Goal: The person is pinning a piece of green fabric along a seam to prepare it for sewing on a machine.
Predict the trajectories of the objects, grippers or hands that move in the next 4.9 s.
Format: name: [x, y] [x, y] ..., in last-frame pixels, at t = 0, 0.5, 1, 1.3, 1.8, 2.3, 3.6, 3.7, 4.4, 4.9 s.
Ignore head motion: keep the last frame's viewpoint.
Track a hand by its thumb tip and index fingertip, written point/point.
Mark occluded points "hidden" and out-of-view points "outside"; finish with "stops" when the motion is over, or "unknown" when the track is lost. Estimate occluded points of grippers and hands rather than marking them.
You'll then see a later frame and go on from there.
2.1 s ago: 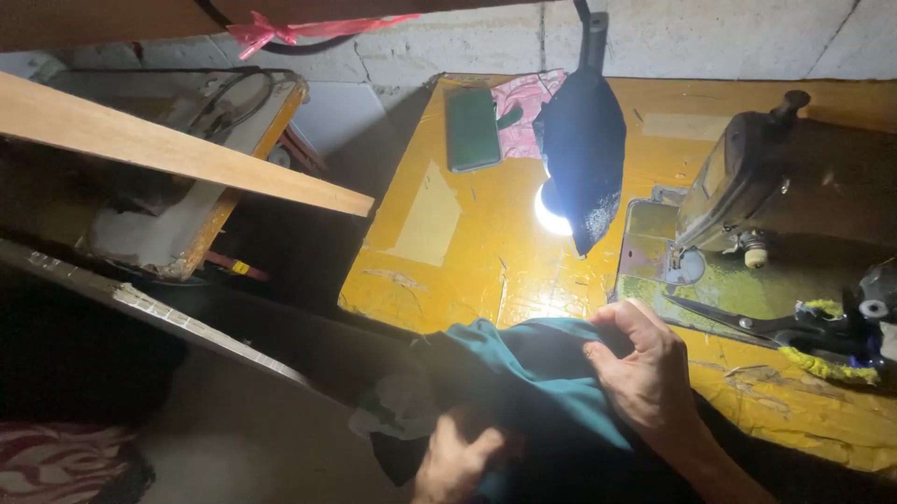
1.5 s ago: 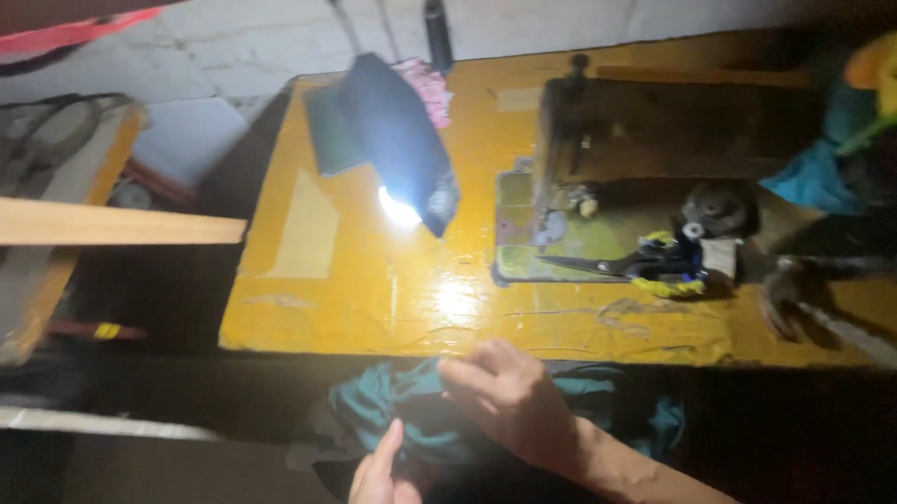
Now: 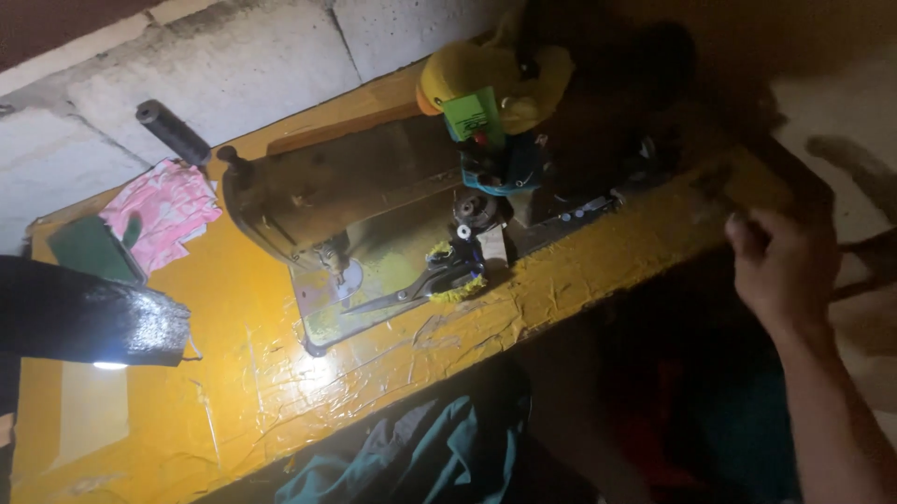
green fabric garment: [406, 455] [406, 455] [315, 472] [344, 443] [358, 429] [338, 439] [332, 428] [335, 425] [348, 427] [342, 429]
black scissors with yellow-wrapped handles: [421, 290] [421, 290] [399, 304] [408, 308] stops
small blue thread snips: [472, 252] [472, 252] [472, 252] [452, 253] [479, 241] [226, 395] [225, 382] [214, 379] [216, 375] [256, 362]
right hand: [732, 215]/[741, 234] [574, 245]/[572, 235] [438, 310]/[448, 296] [462, 261]/[479, 259] [504, 251]/[503, 246] [288, 385]/[296, 388] [257, 376]/[275, 355] [243, 383]/[269, 360] [255, 368]/[271, 371] [289, 359]/[293, 363]

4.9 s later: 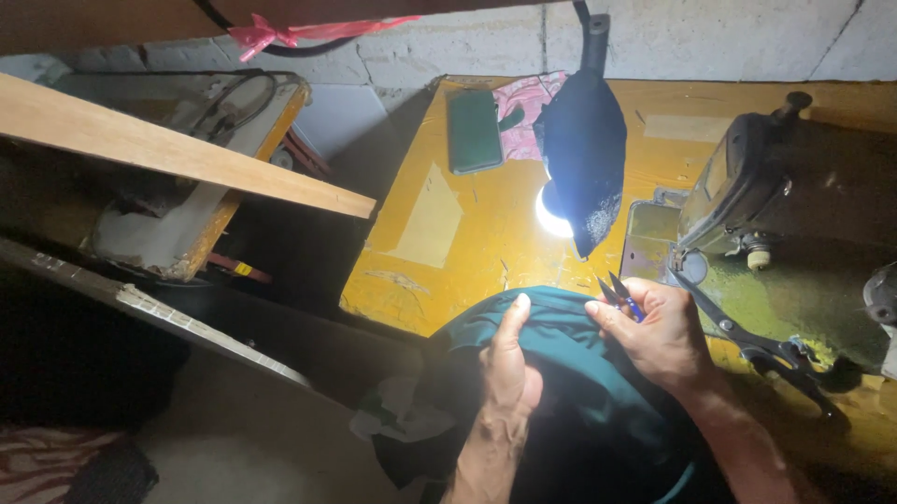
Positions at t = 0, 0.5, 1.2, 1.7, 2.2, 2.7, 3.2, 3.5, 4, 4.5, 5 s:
green fabric garment: [561, 385] [562, 384] [563, 400] [550, 403] [562, 403] [559, 401] [554, 393] [549, 374] [535, 371] [557, 389] [549, 386]
small blue thread snips: [624, 300] [622, 300] [656, 327] [577, 337] [628, 325] [585, 331] [569, 350] [559, 363] [562, 383] [593, 275] [592, 291]
left hand: [538, 286]/[527, 305] [546, 320]/[526, 311] [523, 327]/[520, 327] [546, 337]/[549, 327] [556, 311]/[545, 340] [549, 328]/[536, 320] [539, 317]/[537, 317] [519, 353]/[529, 345] [537, 339]/[538, 334] [527, 306]/[523, 313] [534, 284]/[531, 298]
right hand: [599, 306]/[598, 311] [606, 304]/[604, 304] [616, 328]/[622, 315] [565, 337]/[566, 328] [601, 334]/[595, 336] [562, 337]/[566, 319] [543, 376]/[559, 316] [593, 351]/[558, 324] [560, 369]/[546, 358] [575, 287]/[583, 293] [559, 297]/[564, 294]

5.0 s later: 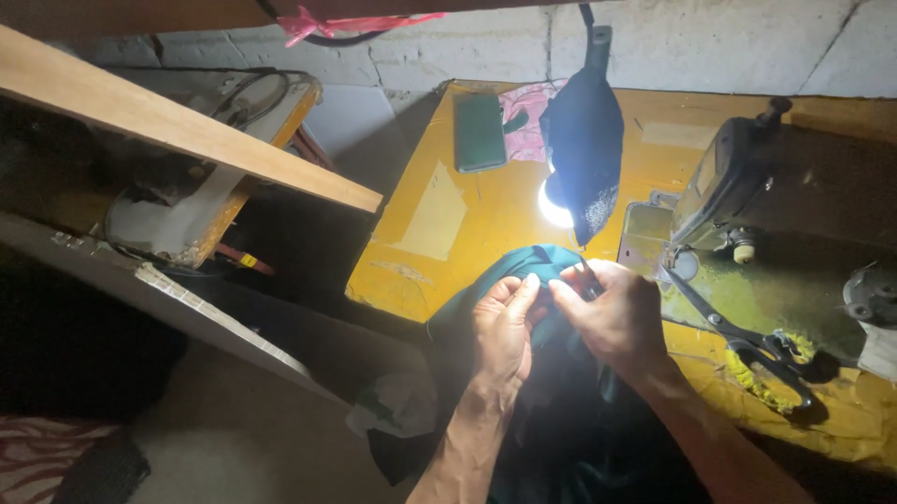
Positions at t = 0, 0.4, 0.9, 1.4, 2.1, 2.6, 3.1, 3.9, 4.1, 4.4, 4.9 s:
green fabric garment: [547, 371] [550, 365] [556, 364] [554, 360] [544, 359] [552, 343] [555, 369] [550, 367] stops
small blue thread snips: [590, 280] [593, 271] [596, 294] [608, 289] [603, 285] [510, 389] [604, 297] [590, 290] [585, 287] [591, 311] [614, 319]
left hand: [535, 275]/[531, 289] [541, 276]/[548, 286] [545, 270]/[554, 281] [541, 270]/[545, 280] [511, 268]/[516, 274] [483, 272]/[513, 273] [530, 287]/[527, 300] [534, 293]/[528, 289] [539, 292]/[533, 289] [529, 282]/[523, 281] [529, 285]/[530, 295]
right hand: [559, 287]/[564, 284] [569, 282]/[562, 279] [574, 285]/[574, 278] [582, 284]/[581, 294] [582, 283]/[590, 272] [529, 358]/[506, 342] [560, 294]/[559, 302] [554, 296]/[555, 297] [551, 298]/[551, 296] [554, 303]/[550, 293] [573, 314]/[577, 328]

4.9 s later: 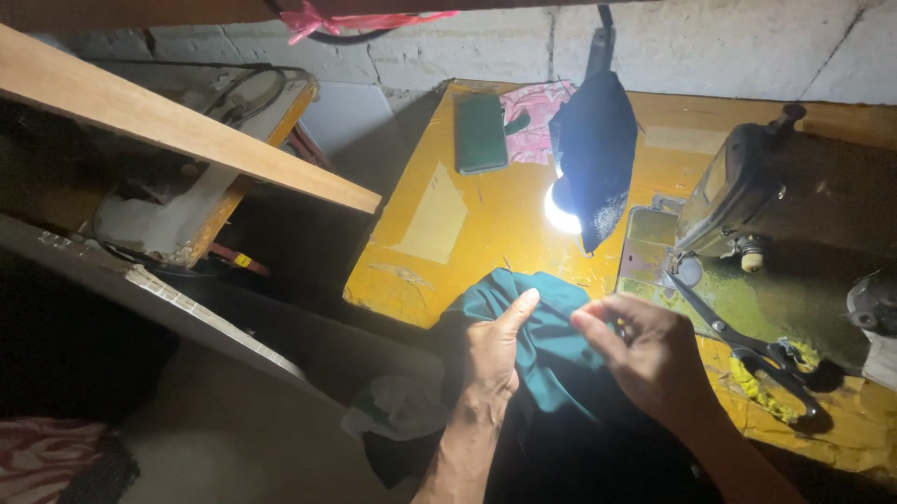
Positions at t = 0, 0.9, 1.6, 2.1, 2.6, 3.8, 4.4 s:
green fabric garment: [554, 371] [549, 378] [543, 372] [520, 365] [522, 366] [550, 365] [543, 365]
small blue thread snips: [621, 328] [578, 313] hidden hidden [592, 285] [603, 313] [608, 314]
left hand: [533, 291]/[534, 301] [552, 300]/[541, 293] [532, 285]/[517, 294] [497, 279]/[505, 284] [492, 292]/[489, 306] [548, 308]/[555, 315] [554, 302]/[559, 316]
right hand: [579, 322]/[582, 336] [557, 310]/[562, 305] [562, 322]/[560, 319] [527, 357]/[530, 290] [559, 327]/[555, 323] [560, 312]/[561, 313] [566, 310]/[562, 303]

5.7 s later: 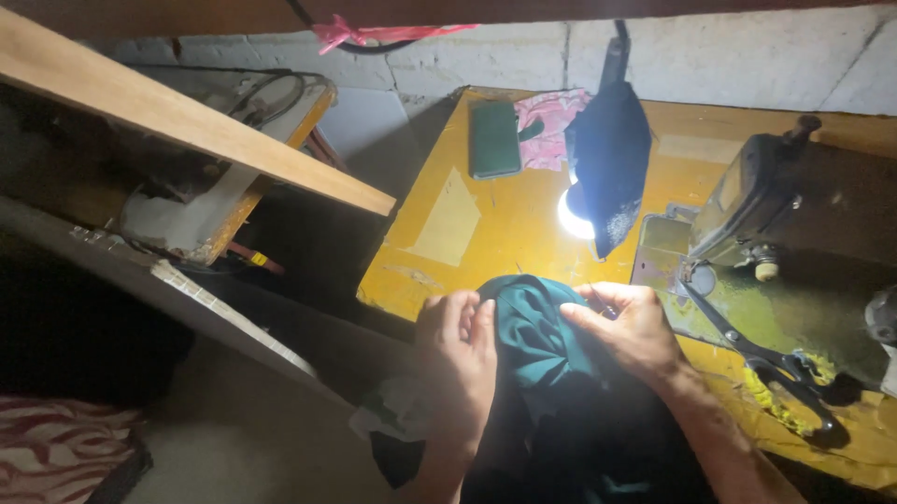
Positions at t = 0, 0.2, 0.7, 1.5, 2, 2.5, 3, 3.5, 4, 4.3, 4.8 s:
green fabric garment: [554, 378] [547, 374] [557, 381] [555, 388] [548, 387] [549, 380] [548, 380] [545, 380] [531, 373] [522, 359] [534, 315]
small blue thread snips: [604, 307] [594, 316] [618, 330] [589, 296] [589, 295] [591, 296] [585, 310] [601, 303] [605, 299] stops
left hand: [496, 305]/[484, 303] [493, 312]/[499, 317] [504, 294]/[523, 299] [545, 296]/[539, 283] [549, 300]/[551, 285] [552, 299]/[542, 282] [551, 298]/[538, 282] [546, 291]/[522, 281] [510, 285]/[506, 291] [529, 317]/[527, 296] [533, 227]/[497, 220]
right hand: [565, 312]/[572, 293] [569, 312]/[558, 291] [587, 326]/[576, 305] [552, 308]/[549, 310] [562, 311]/[554, 311] [556, 308]/[553, 309] [561, 304]/[562, 307] [572, 305]/[569, 315] [533, 374]/[549, 322] [558, 334]/[548, 307] [585, 328]/[575, 327]

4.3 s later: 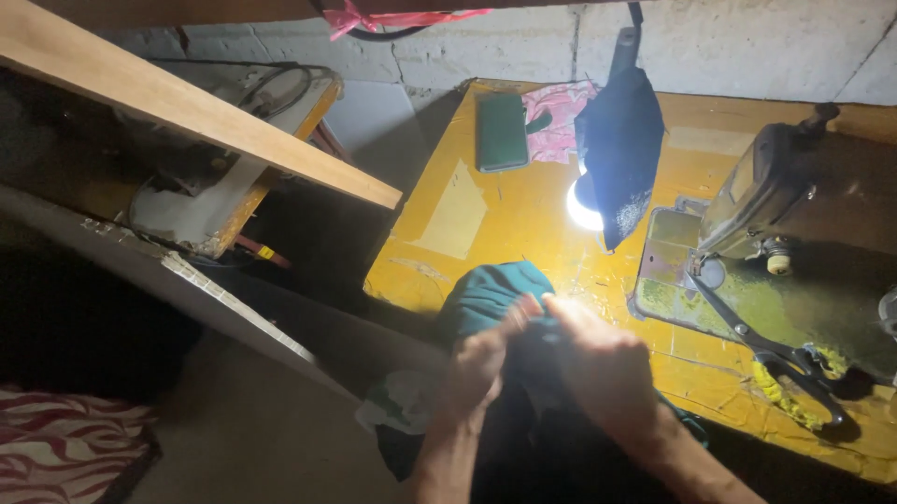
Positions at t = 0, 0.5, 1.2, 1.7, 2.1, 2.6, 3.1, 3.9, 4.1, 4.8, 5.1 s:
green fabric garment: [526, 350] [538, 307] [521, 291] [535, 287] [534, 285] [530, 279] stops
small blue thread snips: [610, 290] [612, 288] [632, 294] [659, 297] [671, 305] [632, 300] [626, 288] [620, 288] [627, 292] [632, 309] [616, 311]
left hand: [533, 308]/[530, 288] [537, 219]/[502, 212] [545, 335]/[529, 359] [552, 273]/[548, 310] [582, 300]/[556, 294] [575, 285]/[553, 290] [578, 284]/[558, 293] [579, 295]/[556, 291] [576, 295]/[553, 293] [559, 293]/[533, 292] [569, 290]/[545, 292]
right hand: [561, 326]/[552, 299] [589, 321]/[579, 319] [581, 312]/[576, 310] [585, 291]/[593, 295] [614, 294]/[638, 280] [584, 305]/[586, 296] [589, 301]/[584, 300] [595, 300]/[586, 299] [599, 305]/[586, 297] [602, 307]/[602, 314] [587, 300]/[585, 297]

